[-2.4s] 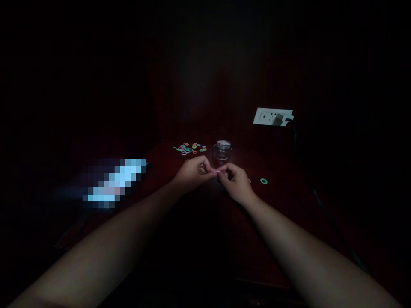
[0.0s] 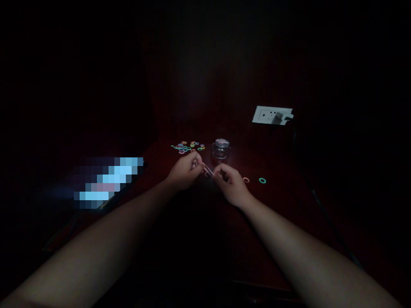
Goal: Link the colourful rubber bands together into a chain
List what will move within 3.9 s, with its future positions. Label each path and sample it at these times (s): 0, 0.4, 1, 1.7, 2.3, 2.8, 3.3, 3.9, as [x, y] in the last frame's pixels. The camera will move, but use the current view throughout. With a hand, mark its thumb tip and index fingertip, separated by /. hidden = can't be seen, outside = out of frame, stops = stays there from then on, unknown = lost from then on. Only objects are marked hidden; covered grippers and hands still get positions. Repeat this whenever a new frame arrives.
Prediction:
left hand: [204, 165]/[202, 167] [202, 168]/[203, 166] [198, 173]/[202, 171] [193, 170]/[197, 167] [195, 162]/[192, 157] [200, 173]/[199, 168] [198, 173]/[201, 170] [198, 168]/[199, 165]

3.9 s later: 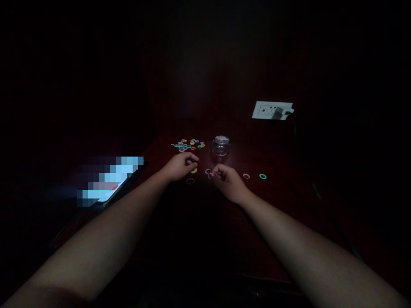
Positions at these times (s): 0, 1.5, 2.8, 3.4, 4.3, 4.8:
left hand: [198, 165]/[198, 162] [214, 175]/[210, 174] [212, 172]/[211, 176] [212, 175]/[211, 173] [211, 171]/[209, 171] [211, 170]/[209, 171]
right hand: [210, 178]/[214, 179] [211, 175]/[217, 175] [212, 174]/[216, 174] stops

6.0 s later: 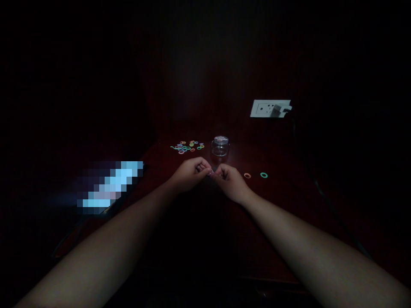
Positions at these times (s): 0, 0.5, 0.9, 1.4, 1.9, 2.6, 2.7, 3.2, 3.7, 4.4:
left hand: [211, 171]/[210, 170] [213, 172]/[211, 172] [214, 175]/[214, 173] [214, 178]/[210, 176] [215, 181]/[209, 178] [215, 178]/[211, 175] [214, 178]/[211, 175] [214, 179]/[213, 177] [216, 178]/[213, 177] [212, 170]/[212, 175]
right hand: [211, 175]/[216, 178] [212, 173]/[217, 175] [213, 173]/[218, 175] [213, 173]/[218, 174] [212, 174]/[214, 175] [215, 168]/[217, 175] [217, 167]/[217, 173] [213, 173]/[216, 176] [219, 166]/[220, 171] [215, 172]/[216, 173]

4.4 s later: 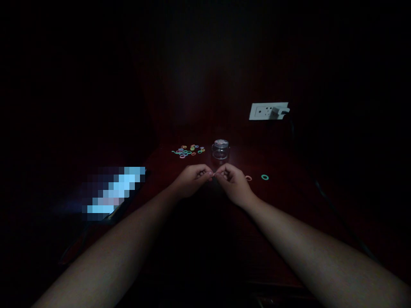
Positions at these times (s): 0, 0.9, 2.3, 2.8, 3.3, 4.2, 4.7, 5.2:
pink and purple rubber band chain: [213, 175] [214, 175] [213, 174] [213, 175] [214, 175] [217, 178] [219, 177] [221, 198]
left hand: [213, 174]/[213, 179] [214, 176]/[212, 180] [211, 174]/[210, 179] [212, 175]/[211, 179] [213, 177]/[212, 180] [216, 178]/[217, 184] [217, 179]/[218, 185] [219, 197]/[220, 201]
right hand: [216, 176]/[217, 177] [216, 175]/[217, 177] [215, 177]/[214, 178] [215, 176]/[215, 180] [215, 177]/[217, 177] [219, 177]/[219, 180] [220, 179]/[218, 179] [221, 200]/[222, 199]

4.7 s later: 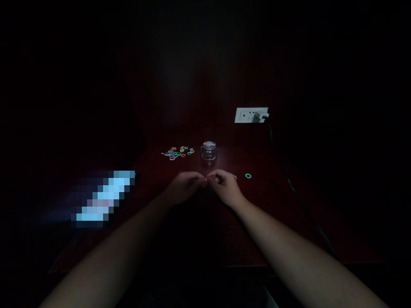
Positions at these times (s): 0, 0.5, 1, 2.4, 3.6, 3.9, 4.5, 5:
pink and purple rubber band chain: [207, 179] [209, 199] [212, 216] [211, 212] [211, 211] [212, 212] stops
left hand: [205, 181]/[206, 186] [207, 198]/[208, 201] [211, 221]/[211, 220] [210, 218]/[207, 215] [213, 220]/[208, 212] [212, 219]/[208, 216] stops
right hand: [208, 180]/[206, 180] [209, 200]/[210, 199] [211, 218]/[213, 216] [211, 215]/[211, 213] [213, 214]/[210, 212] [213, 213]/[211, 213] [212, 218]/[212, 215] [212, 218]/[211, 212]

